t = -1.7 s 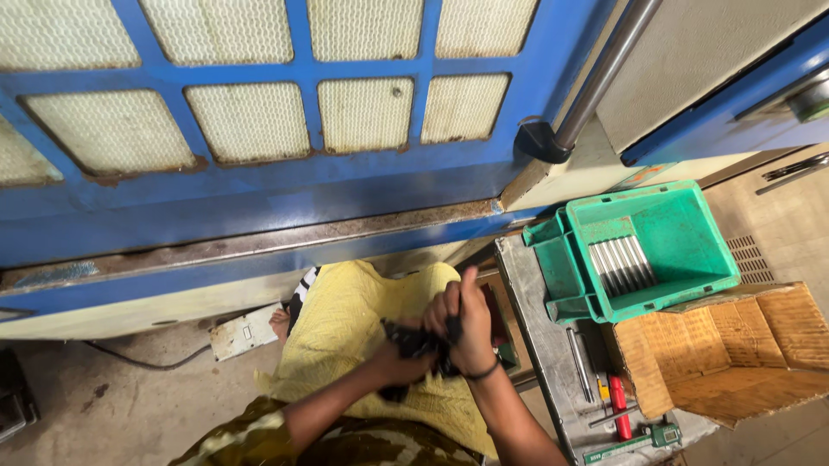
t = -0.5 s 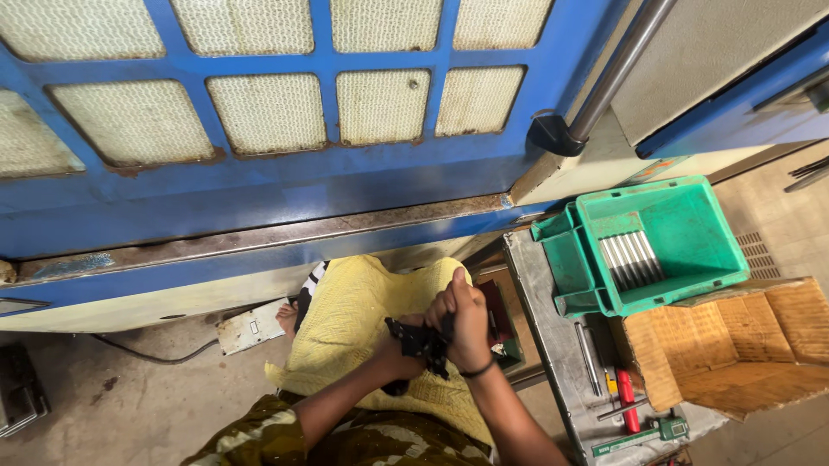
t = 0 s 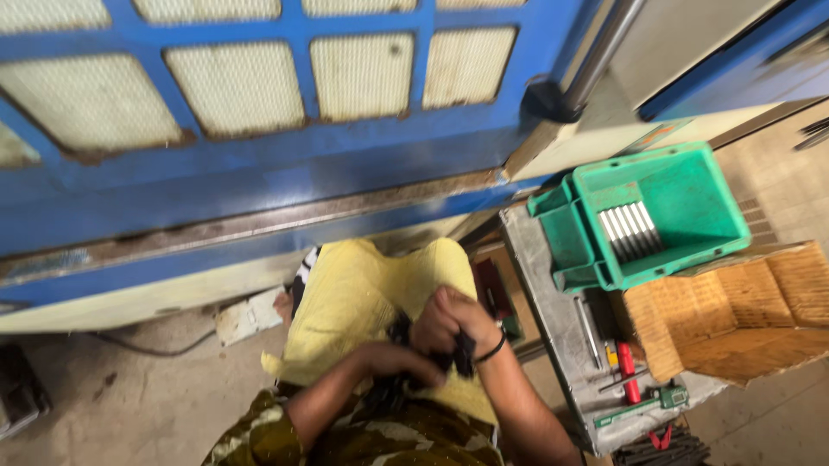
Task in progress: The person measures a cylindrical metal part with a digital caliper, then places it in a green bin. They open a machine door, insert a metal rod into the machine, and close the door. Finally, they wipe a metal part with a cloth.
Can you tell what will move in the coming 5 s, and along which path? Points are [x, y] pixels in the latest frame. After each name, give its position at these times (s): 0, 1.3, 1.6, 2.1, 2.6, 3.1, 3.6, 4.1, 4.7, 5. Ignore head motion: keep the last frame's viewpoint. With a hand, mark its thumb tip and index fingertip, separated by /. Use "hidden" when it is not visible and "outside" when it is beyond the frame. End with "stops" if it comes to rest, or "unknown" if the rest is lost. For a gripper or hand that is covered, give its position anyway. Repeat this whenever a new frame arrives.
black polka-dot cloth: [417, 352] [429, 309] [435, 304] [443, 303] [433, 302] [443, 304] [454, 317] [473, 308] [444, 315] [440, 315]
hollow cylindrical metal part: hidden hidden [429, 279] [423, 286] [431, 298] [437, 313] [439, 329] [440, 323] hidden hidden
left hand: [435, 382]/[430, 381] [437, 330]/[431, 317] [426, 300]/[427, 306] [427, 305]/[423, 285] [432, 313]/[427, 288] [442, 324]/[433, 299] [431, 337]/[436, 307] stops
right hand: [443, 291]/[456, 329] [471, 270]/[452, 280] [499, 267]/[493, 285] [516, 289]/[521, 282] [423, 309]/[429, 286] [475, 316]/[481, 301] [481, 271]/[497, 281] [561, 280]/[550, 286] [437, 352]/[434, 327] [432, 359]/[434, 332]

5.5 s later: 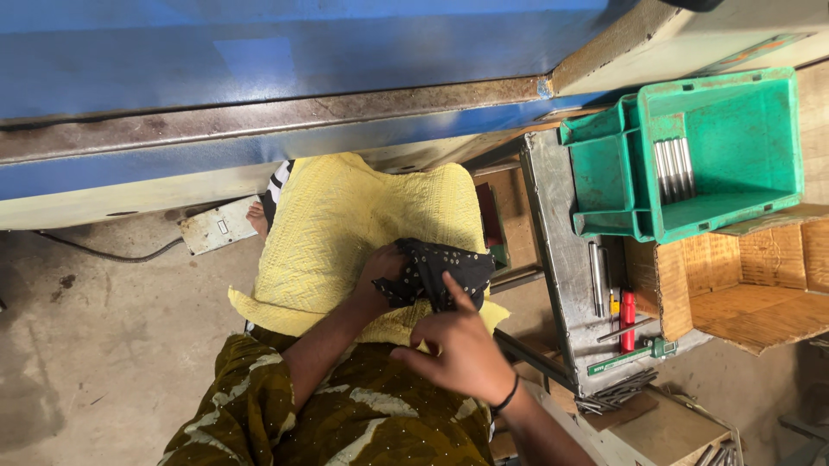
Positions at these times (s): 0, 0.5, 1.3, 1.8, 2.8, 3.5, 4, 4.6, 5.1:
black polka-dot cloth: [440, 272] [446, 281] [438, 272] [439, 275] [435, 274] [434, 271] [445, 269] [510, 304] [574, 376]
left hand: [422, 282]/[426, 261] [418, 295]/[430, 266] [416, 266]/[424, 251] [425, 299]/[432, 267] [426, 297]/[430, 278] [431, 300]/[421, 286] [423, 266]/[443, 258] [507, 298]/[525, 286] [553, 369]/[571, 348]
right hand: [402, 353]/[422, 354] [411, 391]/[432, 368] [463, 302]/[458, 297] [413, 364]/[426, 334] [433, 337]/[438, 312] [472, 339]/[477, 329] [455, 364]/[464, 342] [586, 327]/[565, 328] [629, 382]/[641, 375]

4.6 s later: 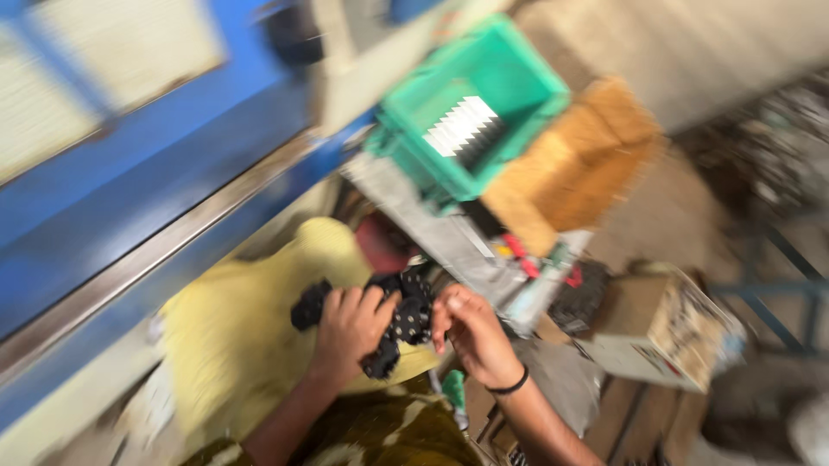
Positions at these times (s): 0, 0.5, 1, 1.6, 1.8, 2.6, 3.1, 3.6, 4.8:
black polka-dot cloth: [392, 315] [470, 342] [360, 360] [318, 339] [316, 343] [342, 380] [311, 329] [314, 324] [301, 339]
hollow cylindrical metal part: hidden hidden hidden hidden hidden [345, 330] [298, 321] [301, 323] hidden
left hand: [387, 311]/[396, 292] [463, 344]/[468, 317] [356, 329]/[370, 333] [302, 352]/[313, 319] [323, 361]/[313, 314] [316, 349]/[333, 354] [305, 342]/[292, 325] [306, 346]/[293, 339] [310, 373]/[296, 331]
right hand: [451, 299]/[438, 309] [500, 324]/[509, 312] [382, 317]/[382, 284] [353, 291]/[320, 257] [358, 313]/[318, 259] [367, 294]/[338, 246] [381, 292]/[365, 261] [373, 296]/[365, 273] [340, 351]/[326, 345]

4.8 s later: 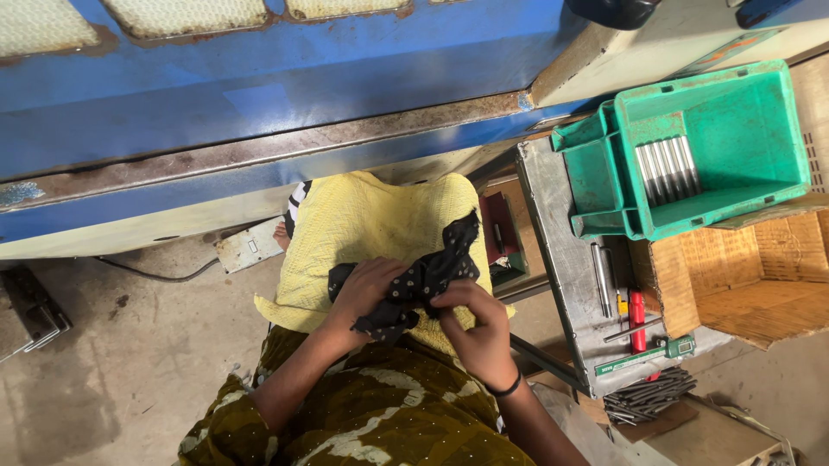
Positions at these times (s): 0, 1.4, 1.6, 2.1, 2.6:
black polka-dot cloth: [417, 282] [419, 305] [410, 322] [386, 341] [406, 297]
left hand: [410, 315]/[414, 272] [419, 335]/[426, 316] [428, 324]/[434, 305] [399, 303]/[412, 314] [430, 307]/[425, 288]
right hand: [445, 311]/[439, 301] [439, 316]/[458, 250] [431, 313]/[451, 252] [419, 360]/[431, 330] [409, 330]/[442, 259]

